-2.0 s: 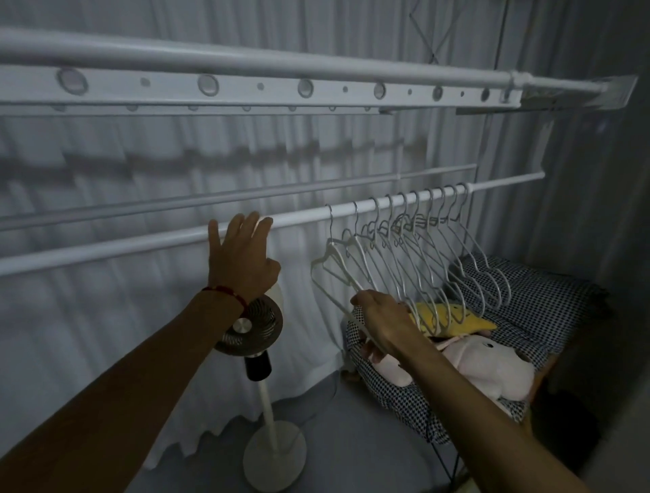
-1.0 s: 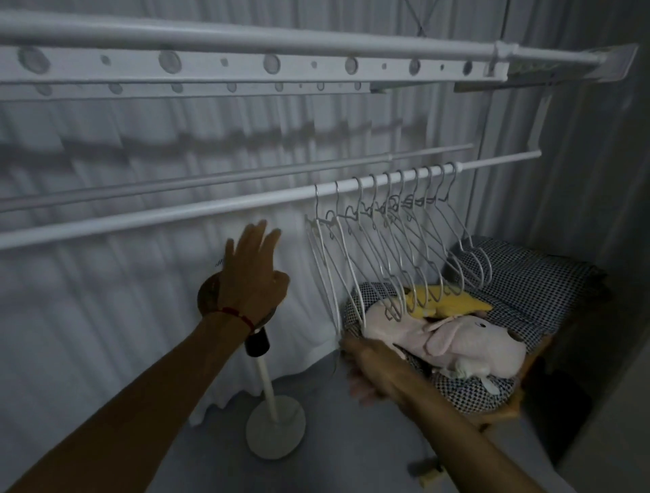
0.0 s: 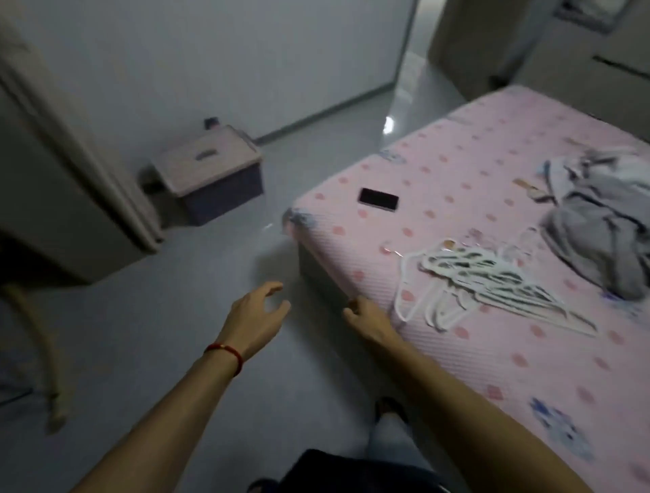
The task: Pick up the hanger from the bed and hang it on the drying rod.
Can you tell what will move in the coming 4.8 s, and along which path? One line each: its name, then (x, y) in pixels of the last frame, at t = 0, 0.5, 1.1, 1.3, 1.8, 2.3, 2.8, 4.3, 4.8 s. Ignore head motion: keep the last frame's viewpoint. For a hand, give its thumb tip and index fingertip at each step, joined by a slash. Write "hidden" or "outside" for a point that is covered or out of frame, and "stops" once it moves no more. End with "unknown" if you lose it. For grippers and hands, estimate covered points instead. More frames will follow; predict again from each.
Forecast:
white plastic hanger: hidden (577, 273) (541, 285) (553, 282) (529, 222) (416, 246) (114, 357) hidden hidden
left hand: (288, 301)/(284, 283) (511, 293)/(502, 279) (493, 290)/(484, 277) (498, 286)/(490, 273) (473, 251)/(459, 233) (340, 245)/(341, 241) (136, 327)/(140, 331) unknown
right hand: (345, 311)/(348, 315) (517, 335)/(531, 345) (512, 294)/(547, 332) (530, 298)/(567, 334) (506, 257)/(510, 243) (428, 256)/(408, 260) (132, 316)/(90, 291) unknown

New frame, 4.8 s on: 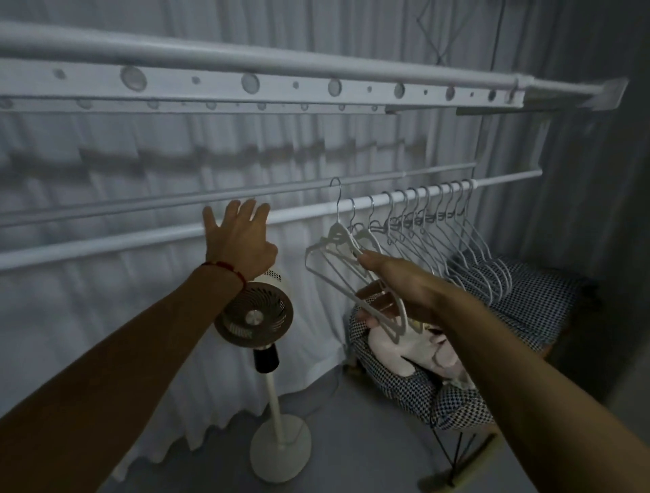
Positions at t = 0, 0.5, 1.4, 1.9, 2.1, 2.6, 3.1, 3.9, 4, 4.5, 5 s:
white plastic hanger: (352, 280) (349, 281) (340, 274) stops
left hand: (265, 246)/(263, 208) (263, 244)/(262, 209) (270, 248)/(267, 210) (418, 316)/(421, 290) (525, 404)/(530, 381) unknown
right hand: (363, 254)/(357, 259) (354, 266)/(351, 268) (372, 296)/(367, 281) (437, 332)/(423, 320) (527, 416)/(511, 394) unknown

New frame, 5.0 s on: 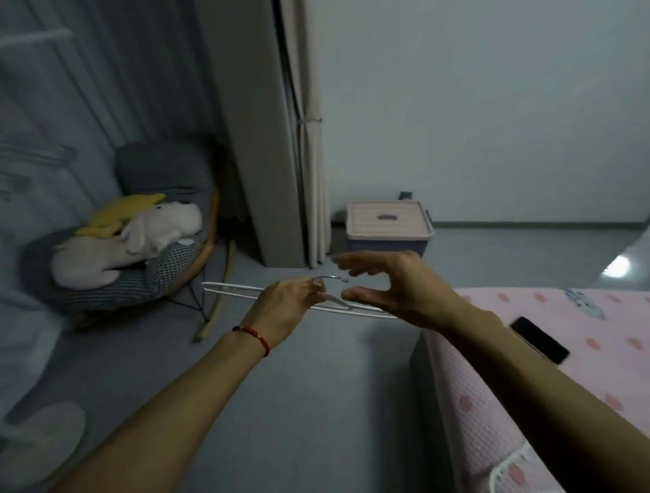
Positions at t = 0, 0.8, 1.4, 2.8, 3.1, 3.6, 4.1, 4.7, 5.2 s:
white plastic hanger: (310, 300) (112, 349) outside outside outside outside outside stops
left hand: (325, 292)/(323, 296) (100, 303)/(99, 324) outside outside outside outside outside (45, 264)/(43, 252) (350, 354)/(356, 338)
right hand: (341, 292)/(333, 259) (166, 294)/(172, 303) outside outside outside outside outside (81, 267)/(86, 262) (392, 385)/(390, 390)

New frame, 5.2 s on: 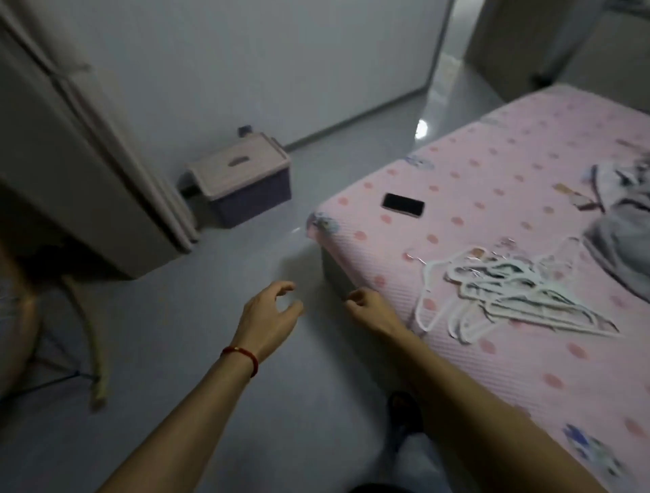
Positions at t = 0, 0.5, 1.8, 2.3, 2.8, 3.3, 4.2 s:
white plastic hanger: (543, 305) (543, 305) (443, 232) (150, 315) outside outside hidden
left hand: (299, 301)/(295, 284) (507, 288)/(500, 276) (424, 202)/(421, 201) (168, 309)/(174, 306) outside unknown
right hand: (345, 304)/(345, 310) (525, 316)/(540, 332) (481, 232)/(450, 229) (187, 299)/(151, 286) outside unknown

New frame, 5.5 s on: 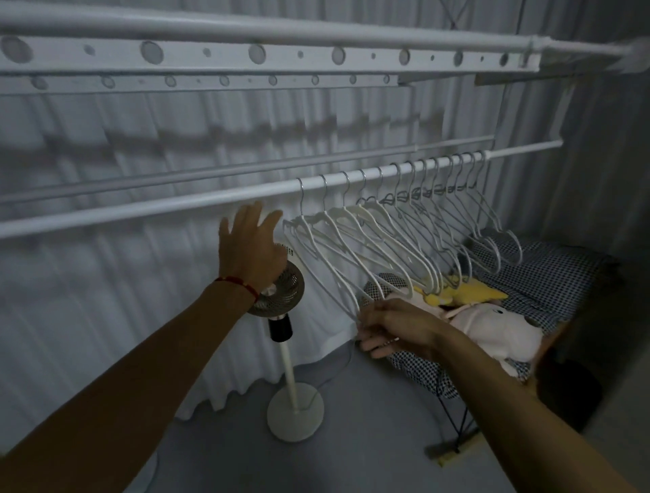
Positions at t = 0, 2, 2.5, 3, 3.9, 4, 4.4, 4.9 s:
white plastic hanger: hidden hidden hidden hidden outside outside outside (262, 381)

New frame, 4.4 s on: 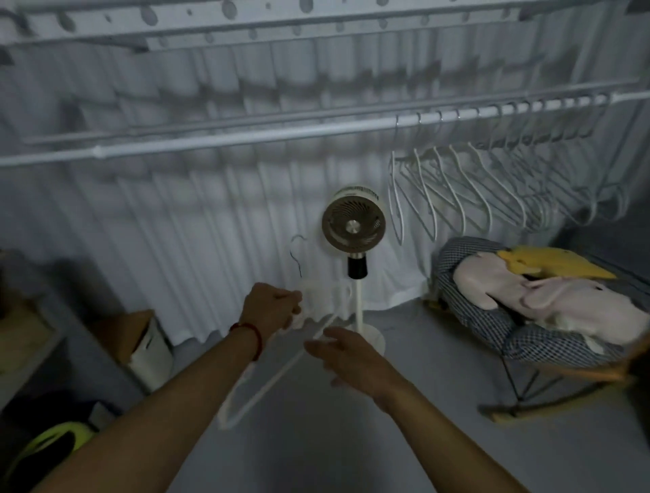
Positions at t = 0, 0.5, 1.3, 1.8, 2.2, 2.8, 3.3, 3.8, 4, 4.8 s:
white plastic hanger: (289, 346) (355, 246) (355, 176) (360, 182) (369, 184) hidden hidden hidden hidden hidden
left hand: (301, 293)/(300, 309) (355, 205)/(355, 218) (309, 154)/(313, 118) (313, 158)/(317, 126) (432, 269)/(447, 254) unknown
right hand: (304, 339)/(319, 331) (344, 256)/(347, 248) (362, 182)/(359, 189) (363, 214)/(369, 221) (437, 307)/(442, 306) unknown

